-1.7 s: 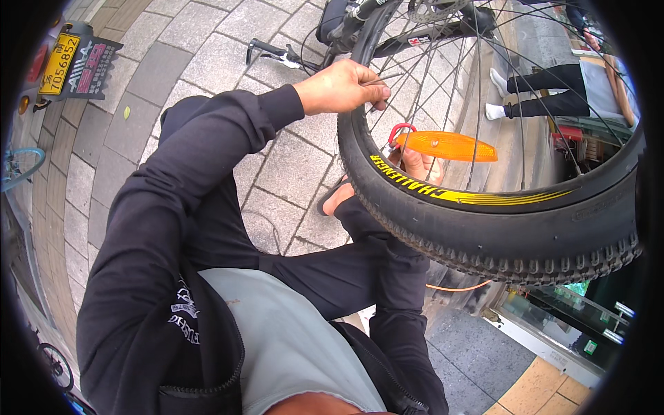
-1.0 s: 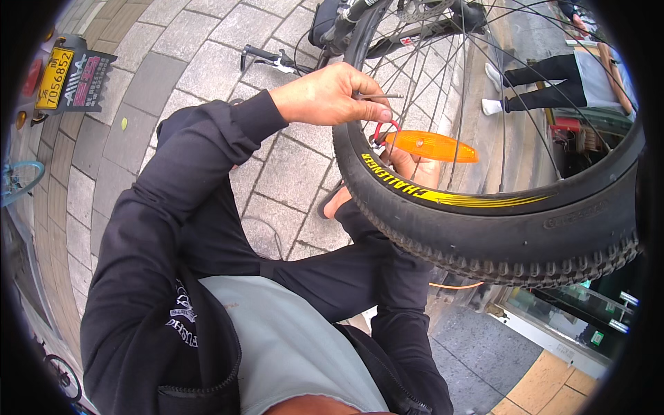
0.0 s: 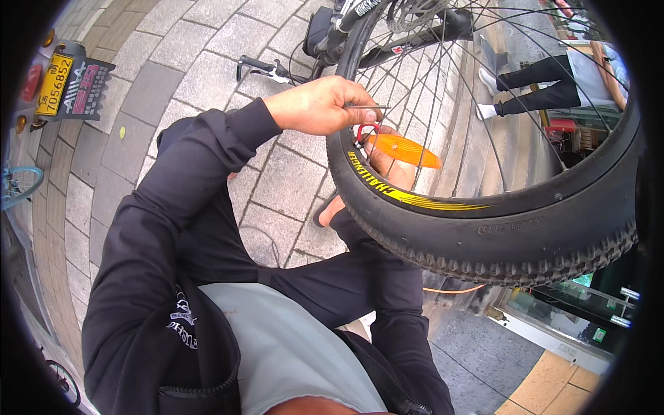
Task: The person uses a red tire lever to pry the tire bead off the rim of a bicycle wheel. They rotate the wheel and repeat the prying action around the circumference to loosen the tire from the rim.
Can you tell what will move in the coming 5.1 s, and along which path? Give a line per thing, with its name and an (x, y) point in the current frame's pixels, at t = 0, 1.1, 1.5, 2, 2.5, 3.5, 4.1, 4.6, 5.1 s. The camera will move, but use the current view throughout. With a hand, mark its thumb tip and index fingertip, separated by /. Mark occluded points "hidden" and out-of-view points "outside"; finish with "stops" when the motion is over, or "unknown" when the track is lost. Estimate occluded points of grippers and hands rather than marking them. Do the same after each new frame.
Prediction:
bicycle front wheel with black knobby tire: (483, 130) (483, 124) (483, 124) (483, 124) (483, 124) (489, 115) (486, 104) (489, 108) (501, 116)
small red loop-handled tool: (365, 134) (367, 142) (367, 143) (364, 137) (364, 140) (364, 120) hidden hidden hidden
thin metal rod: (366, 107) (375, 94) (381, 95) (379, 99) (385, 106) (364, 90) (333, 42) stops
left hand: (372, 123)/(371, 121) (381, 134)/(389, 134) (382, 131)/(386, 133) (380, 125)/(380, 126) (377, 129)/(379, 128) (360, 104)/(353, 93) (318, 37)/(317, 35) (330, 39)/(324, 34) (327, 42)/(321, 38)
right hand: (371, 144)/(375, 132) (372, 142)/(371, 117) (373, 142)/(374, 118) (372, 134)/(366, 126) (374, 137)/(363, 134) (375, 129)/(371, 125) (433, 181)/(420, 162) (379, 276)/(425, 229) (385, 257)/(400, 235)

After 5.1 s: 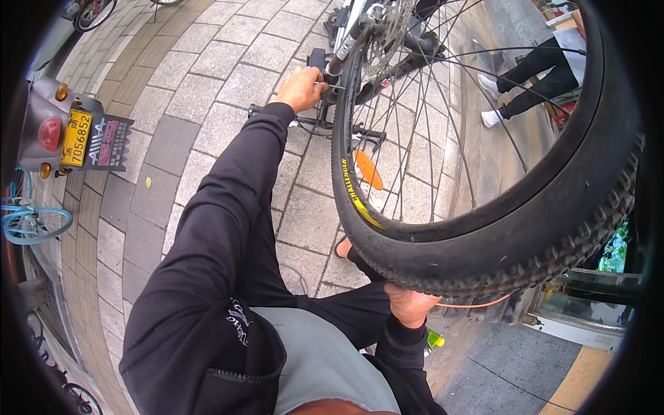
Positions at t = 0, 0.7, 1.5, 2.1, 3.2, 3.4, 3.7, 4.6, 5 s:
right hand: (386, 281)/(399, 259) (389, 288)/(421, 236) (387, 287)/(425, 237) (352, 251)/(360, 238) (334, 243)/(337, 243) (335, 242)/(338, 245) (337, 242)/(339, 247) (376, 276)/(395, 248) (345, 230)/(347, 227)

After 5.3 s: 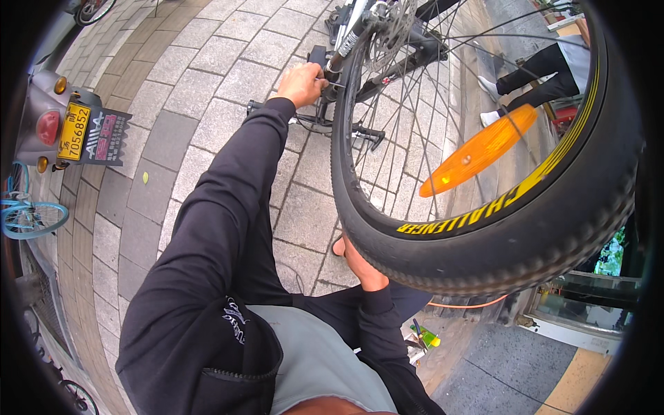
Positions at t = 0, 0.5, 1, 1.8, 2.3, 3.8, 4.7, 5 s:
bicycle front wheel with black knobby tire: (477, 132) (476, 131) (476, 133) (476, 134) (475, 136) (479, 126) (481, 116) (480, 114)
right hand: (346, 228)/(343, 230) (365, 243)/(367, 233) (369, 245)/(373, 234) (375, 252)/(382, 239) (378, 263)/(391, 247) (334, 198)/(357, 176) (338, 238)/(342, 221) (337, 241)/(340, 226)

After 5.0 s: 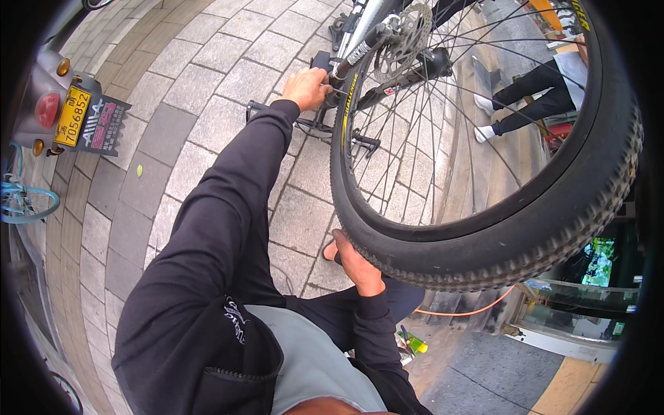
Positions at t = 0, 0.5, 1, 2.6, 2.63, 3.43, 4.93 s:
bicycle front wheel with black knobby tire: (477, 130) (474, 132) (476, 129) (460, 164) (460, 165) (464, 150) (464, 150)
small red loop-handled tool: hidden hidden hidden (371, 184) (370, 183) (363, 163) (366, 170)
thin metal rod: (335, 89) (335, 90) (336, 91) (382, 137) (382, 137) (362, 136) (364, 139)
left hand: (330, 89)/(322, 85) (330, 88)/(323, 85) (330, 88)/(322, 84) (402, 167)/(373, 150) (402, 167)/(373, 148) (365, 147)/(366, 140) (371, 155)/(359, 151)
right hand: (333, 245)/(336, 230) (357, 252)/(365, 238) (394, 225)/(410, 214) (377, 179)/(375, 176) (378, 177)/(375, 176) (377, 158)/(374, 153) (366, 162)/(366, 154)

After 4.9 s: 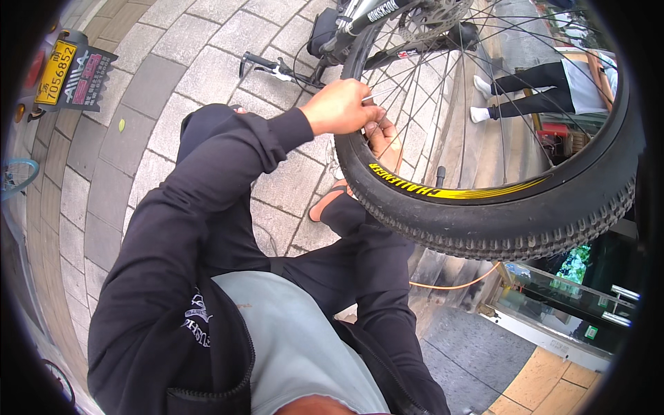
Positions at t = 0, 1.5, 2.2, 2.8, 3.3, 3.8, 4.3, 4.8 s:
bicycle front wheel with black knobby tire: (485, 119) (485, 119) (479, 128) (498, 148) (522, 123) (541, 134) stops
small red loop-handled tool: (369, 129) hidden (390, 132) (378, 135) hidden hidden hidden (362, 108)
thin metal rod: (371, 96) (378, 103) (372, 89) (371, 65) (370, 78) (369, 91) (368, 104) (364, 104)
left hand: (378, 114)/(364, 108) (374, 108)/(366, 99) (384, 99)/(375, 107) (382, 84)/(367, 89) (362, 120)/(358, 115) (361, 118)/(359, 116) (365, 125)/(357, 115) (361, 112)/(351, 100)
right hand: (371, 121)/(370, 113) (371, 116)/(368, 106) (397, 140)/(388, 137) (381, 142)/(378, 147) (371, 135)/(371, 118) (377, 140)/(371, 122) (368, 139)/(368, 122) (370, 133)/(364, 120)

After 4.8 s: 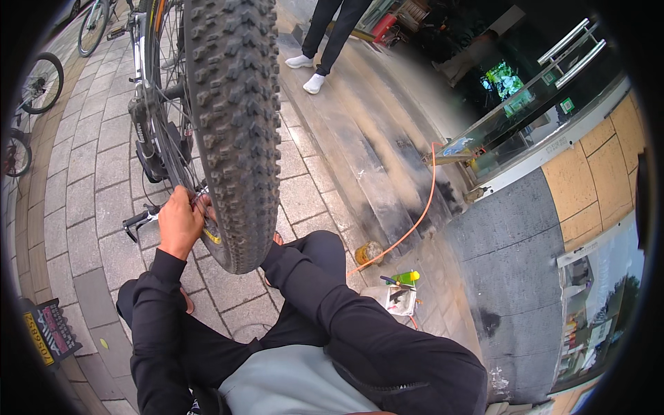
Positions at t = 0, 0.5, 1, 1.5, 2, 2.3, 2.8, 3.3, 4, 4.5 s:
bicycle front wheel with black knobby tire: (216, 114) (216, 114) (222, 125) (230, 101) (209, 109) (209, 116) (202, 85) (181, 84) stops
small red loop-handled tool: (197, 199) (197, 202) (210, 191) (277, 171) (303, 228) (262, 260) hidden hidden hidden hidden
thin metal rod: (197, 194) (196, 194) (195, 194) (195, 187) (157, 180) (143, 184) (128, 206) (143, 228) stops
left hand: (200, 201)/(188, 201) (205, 198)/(191, 205) (201, 196)/(193, 199) (208, 194)/(207, 195) (164, 181)/(165, 185) (150, 188)/(153, 190) (130, 209)/(137, 208) (144, 224)/(150, 227) stops
right hand: (216, 209)/(207, 204) (214, 207)/(208, 204) (208, 195)/(203, 197) (282, 159)/(262, 158) (267, 237)/(285, 185) (243, 261)/(245, 242) (240, 251)/(238, 247) (238, 259)/(237, 256) (241, 264)/(240, 261) (240, 265)/(242, 264)

